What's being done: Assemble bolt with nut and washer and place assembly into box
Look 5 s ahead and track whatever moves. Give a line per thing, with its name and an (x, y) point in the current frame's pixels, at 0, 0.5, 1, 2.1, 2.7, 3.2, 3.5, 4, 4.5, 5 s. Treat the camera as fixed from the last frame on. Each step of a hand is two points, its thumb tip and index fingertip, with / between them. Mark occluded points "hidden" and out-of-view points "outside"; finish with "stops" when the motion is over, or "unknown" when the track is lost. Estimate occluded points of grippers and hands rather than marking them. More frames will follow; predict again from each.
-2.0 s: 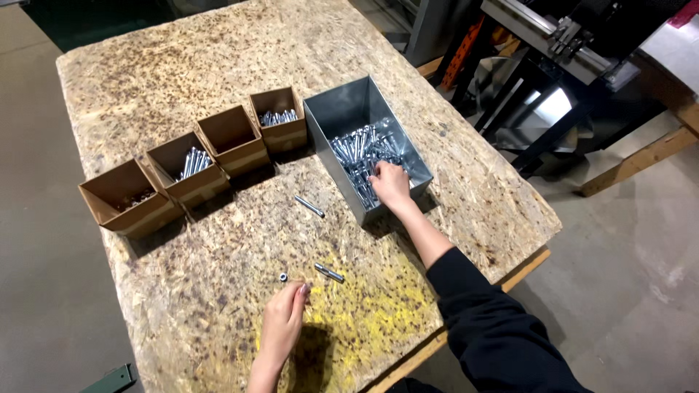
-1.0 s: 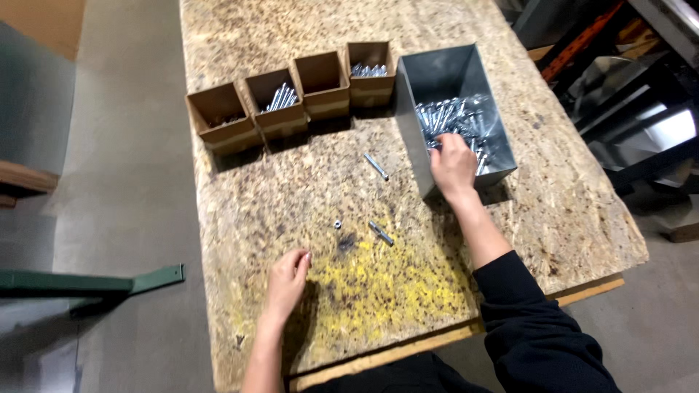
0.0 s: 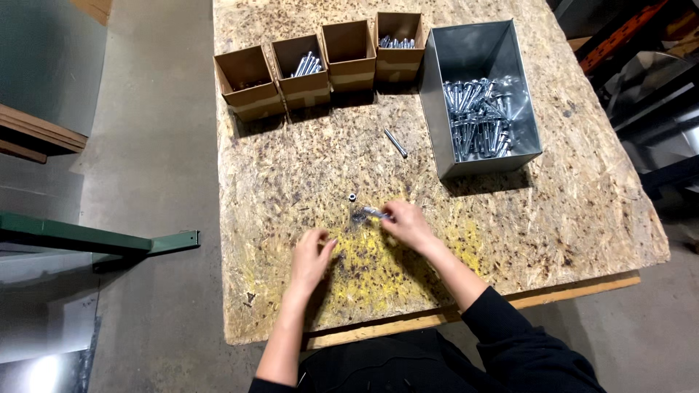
metal anchor sleeve: (378, 213) (342, 214) (319, 234) (341, 231) (362, 238) (378, 234) (372, 246) (373, 243) (387, 233) (383, 263)
long steel bolt: (395, 143) (394, 145) (389, 162) (374, 230) (370, 239) (374, 233) (368, 246) (370, 244) (383, 235) (381, 262)
flat steel washer: hidden hidden hidden hidden hidden (315, 256) (329, 251) (355, 234) (373, 224) (365, 257)
small hex nut: (352, 196) (352, 196) (352, 196) (352, 196) (352, 196) (352, 196) (352, 196) (352, 196) (355, 222) (358, 255)
left hand: (337, 242)/(331, 236) (328, 221)/(328, 215) (311, 238)/(310, 233) (331, 235)/(331, 229) (349, 243)/(345, 226) (318, 260)/(312, 255) (330, 255)/(327, 251) (354, 241)/(350, 236) (359, 202)/(356, 196) (359, 257)/(360, 255)
right hand: (382, 225)/(384, 217) (389, 165)/(399, 154) (399, 175)/(400, 177) (393, 237)/(392, 230) (382, 240)/(376, 235) (393, 238)/(388, 234) (387, 250)/(382, 245) (388, 252)/(384, 245) (403, 246)/(399, 240) (404, 270)/(399, 262)

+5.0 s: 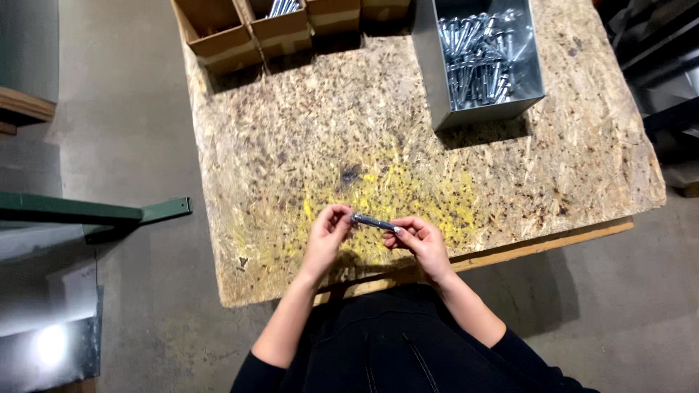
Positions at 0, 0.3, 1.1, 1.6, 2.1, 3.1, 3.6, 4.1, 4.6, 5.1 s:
metal anchor sleeve: (375, 223) (378, 238) (381, 236) (373, 233) (374, 224) (373, 226) (371, 225) (386, 215) (470, 115) hidden
long steel bolt: (374, 222) (376, 238) (378, 236) (372, 233) (373, 224) (372, 226) (370, 225) (385, 214) (470, 112) hidden
flat steel washer: (356, 217) (358, 237) (360, 234) (356, 228) (357, 219) (353, 222) (354, 224) (378, 209) hidden hidden
small hex nut: (349, 216) (354, 237) (356, 235) (352, 229) (351, 220) (350, 222) (350, 223) (374, 207) hidden hidden
left hand: (350, 218)/(351, 216) (355, 234)/(353, 232) (357, 236)/(358, 228) (354, 232)/(351, 216) (351, 228)/(355, 213) (347, 224)/(349, 228) (349, 221)/(354, 231) (376, 209)/(368, 212) (398, 180)/(404, 172) (386, 176)/(392, 172)
right hand: (397, 229)/(391, 221) (401, 241)/(397, 231) (403, 239)/(400, 230) (394, 236)/(386, 231) (395, 227)/(387, 223) (395, 227)/(390, 219) (388, 226)/(381, 226) (394, 222)/(390, 213) (460, 130)/(466, 121) (461, 87)/(470, 92)

